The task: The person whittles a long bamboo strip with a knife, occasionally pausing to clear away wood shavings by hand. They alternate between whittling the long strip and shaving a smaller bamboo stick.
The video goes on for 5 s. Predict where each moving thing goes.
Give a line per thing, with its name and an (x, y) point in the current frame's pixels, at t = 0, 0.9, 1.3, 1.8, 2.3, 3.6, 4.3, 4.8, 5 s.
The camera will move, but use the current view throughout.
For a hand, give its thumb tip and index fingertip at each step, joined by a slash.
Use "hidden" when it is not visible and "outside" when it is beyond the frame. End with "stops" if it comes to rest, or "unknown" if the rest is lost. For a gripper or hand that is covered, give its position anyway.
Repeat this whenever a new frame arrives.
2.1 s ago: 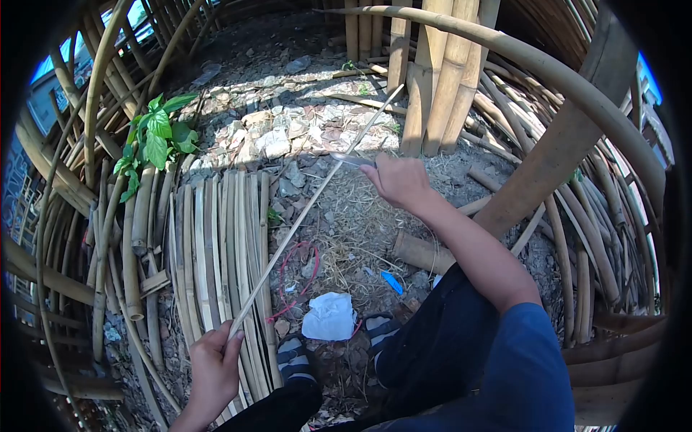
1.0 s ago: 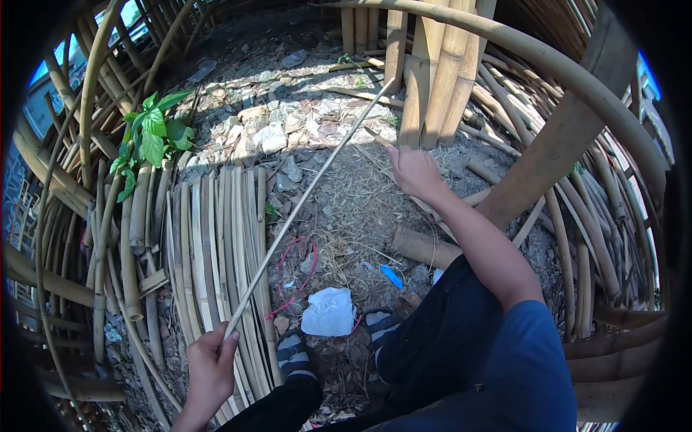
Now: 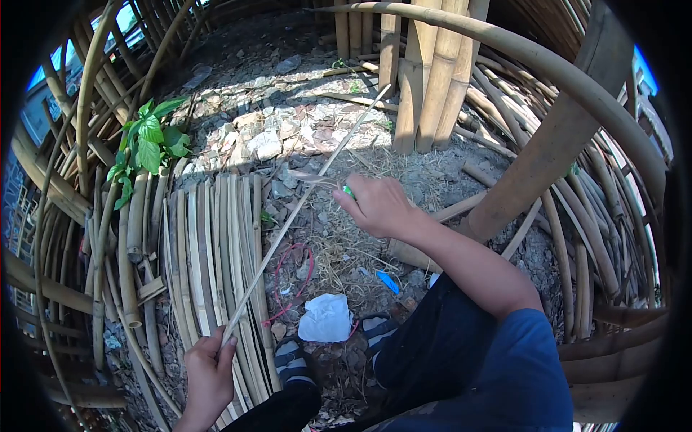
long bamboo strip: (284, 228) (281, 228) (310, 238) (277, 269) (297, 290) stops
green-handled knife: (328, 184) (361, 149) (417, 115) (376, 201) (339, 247) (339, 247) (330, 253) (354, 227) (349, 240)
left hand: (232, 344)/(228, 336) (227, 348)/(220, 335) (231, 358)/(228, 350) (209, 371)/(207, 376) (222, 376)/(215, 385) stops
right hand: (341, 194)/(359, 192) (376, 151)/(386, 161) (427, 127)/(427, 142) (383, 206)/(396, 213) (347, 251)/(357, 259) (349, 247)/(359, 261) (343, 254)/(352, 261) (356, 232)/(364, 246) (354, 241)/(363, 257)

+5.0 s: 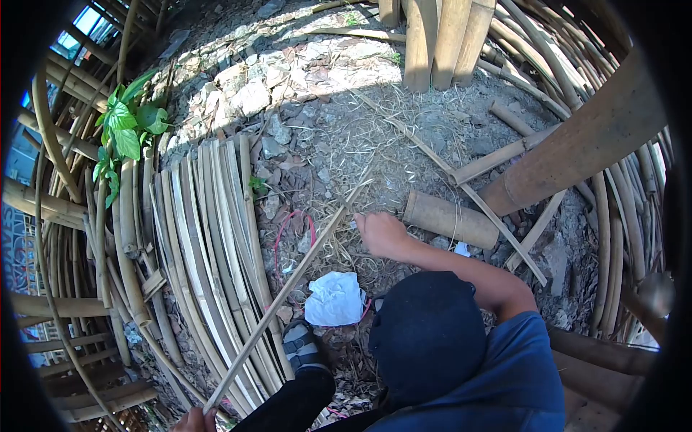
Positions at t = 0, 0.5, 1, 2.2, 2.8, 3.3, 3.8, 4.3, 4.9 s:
long bamboo strip: (284, 292) (284, 295) (285, 291) (282, 289) (254, 287) (196, 312) (161, 291) (146, 290) (152, 292)
green-handled knife: (353, 212) (361, 192) (369, 201) (375, 176) (368, 173) (306, 170) (160, 346) (166, 343) (192, 160)
left hand: (211, 414)/(205, 422) (210, 415)/(205, 427) (212, 414)/(207, 426) (209, 413)/(201, 425) (197, 413)/(194, 417) (177, 392)/(188, 406) (158, 372)/(173, 378) (150, 374)/(163, 380) (155, 382)/(166, 393)
right hand: (358, 214)/(372, 232) (360, 195)/(372, 211) (383, 224)/(381, 221) (382, 200)/(382, 196) (378, 188)/(387, 202) (320, 185)/(349, 185) (175, 372)/(228, 370) (179, 360)/(233, 357) (212, 196)/(266, 233)

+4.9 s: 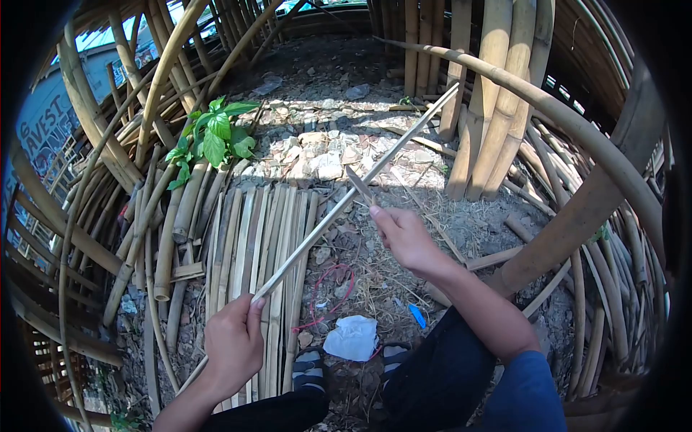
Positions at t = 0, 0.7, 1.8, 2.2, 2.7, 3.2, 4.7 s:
green-handled knife: (363, 190) (333, 241) (403, 172) (357, 212) (436, 165) (330, 234) (343, 210)
left hand: (258, 301)/(253, 317) (264, 301)/(258, 320) (255, 308)/(249, 328) (252, 304)/(246, 319) (242, 313)/(238, 328) (253, 296)/(257, 316) (264, 303)/(263, 325)
right hand: (372, 209)/(379, 239) (344, 254)/(369, 273) (406, 190)/(415, 217) (374, 224)/(390, 248) (435, 174)/(439, 198) (347, 248)/(363, 271) (355, 225)/(372, 248)

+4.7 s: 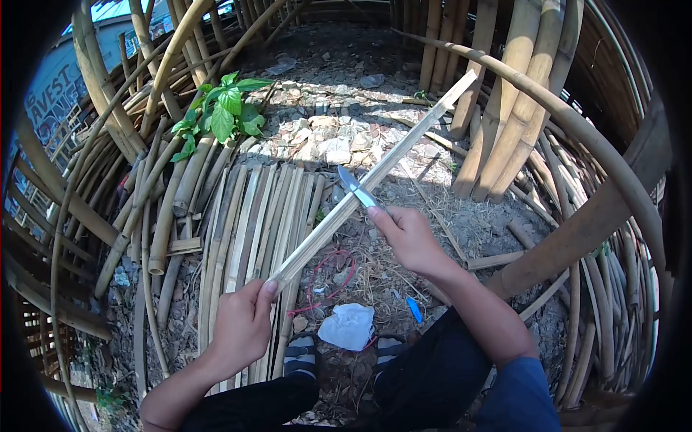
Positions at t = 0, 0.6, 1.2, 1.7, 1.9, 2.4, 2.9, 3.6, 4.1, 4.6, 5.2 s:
long bamboo strip: (332, 221) (329, 227) (344, 229) (351, 227) (350, 229) (354, 233) (340, 221) (342, 234) (341, 237) (285, 177) (315, 221)
green-handled knife: (360, 192) (348, 218) (406, 172) (411, 172) (411, 172) (457, 148) (410, 172) (423, 173) (411, 179) (450, 163) (329, 227)
left hand: (271, 283)/(267, 306) (267, 289)/(265, 312) (270, 298)/(265, 322) (272, 299)/(267, 323) (272, 301)/(268, 324) (267, 308)/(261, 329) (256, 299)/(250, 320) (253, 303)/(241, 325) (252, 307)/(241, 328) (211, 284)/(214, 311) (242, 291)/(248, 322)
right hand: (372, 209)/(385, 235) (358, 237)/(373, 254) (411, 185)/(419, 214) (418, 183)/(430, 208) (419, 183)/(429, 208) (453, 170)/(456, 192) (421, 182)/(422, 207) (431, 177)/(435, 205) (419, 183)/(427, 208) (456, 169)/(450, 195) (346, 240)/(354, 273)

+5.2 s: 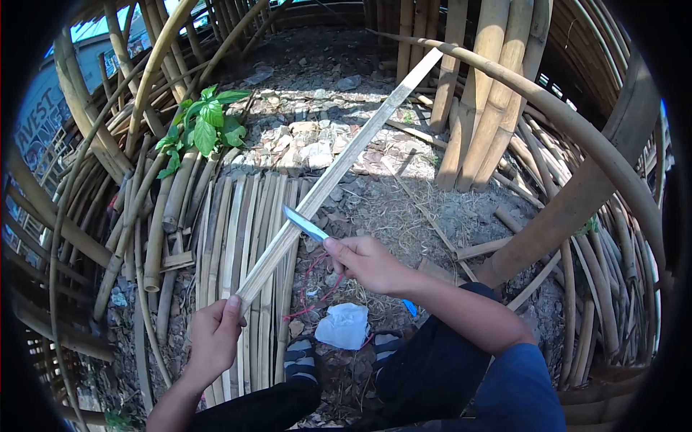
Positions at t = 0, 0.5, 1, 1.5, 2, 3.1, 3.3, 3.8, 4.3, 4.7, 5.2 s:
long bamboo strip: (296, 224) (297, 227) (300, 234) (304, 235) (306, 235) (311, 230) (311, 230) (317, 228) (319, 237) stops
green-handled knife: (310, 228) (331, 203) (301, 251) (297, 263) (309, 246) (331, 226) (342, 211) (315, 251) (374, 183) (322, 244) (325, 254)
left hand: (233, 296)/(241, 326) (237, 295)/(246, 327) (244, 295)/(251, 326) (247, 294)/(253, 325) (248, 296)/(252, 328) (247, 293)/(256, 332) (246, 294)/(254, 333) (249, 297)/(253, 337) (250, 304)/(254, 342) (252, 302)/(256, 340) (254, 303)/(259, 340)
right hand: (327, 239)/(338, 270) (339, 222)/(353, 256) (313, 268)/(336, 293) (312, 263)/(335, 293) (320, 247)/(344, 279) (341, 230)/(363, 262) (354, 213)/(373, 244) (334, 250)/(358, 280) (380, 190)/(397, 222) (333, 250)/(358, 278) (338, 252)/(364, 280)

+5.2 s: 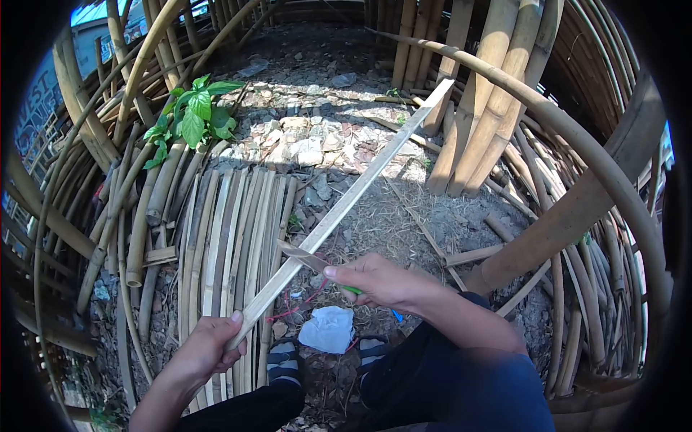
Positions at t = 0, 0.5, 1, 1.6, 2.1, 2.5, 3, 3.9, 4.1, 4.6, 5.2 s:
long bamboo strip: (311, 242) (311, 238) (312, 236) (317, 243) (306, 223) (310, 231) (311, 238) stops
green-handled knife: (314, 262) (334, 235) (368, 192) (402, 166) (450, 151) (304, 255) (267, 305) (276, 293) (287, 277) (278, 299) (281, 296)
left hand: (236, 311)/(242, 350) (233, 311)/(239, 351) (232, 310)/(239, 351) (234, 315)/(238, 356) (217, 312)/(224, 359) (239, 304)/(249, 343) (250, 305)/(259, 340) stops
right hand: (328, 261)/(354, 291) (349, 232)/(375, 266) (379, 196)/(397, 229) (407, 172)/(421, 202) (453, 163)/(451, 192) (319, 264)/(329, 292) (277, 310)/(294, 338) (289, 293)/(310, 326) (302, 275)/(320, 310) (288, 300)/(315, 335) (292, 296)/(316, 327)

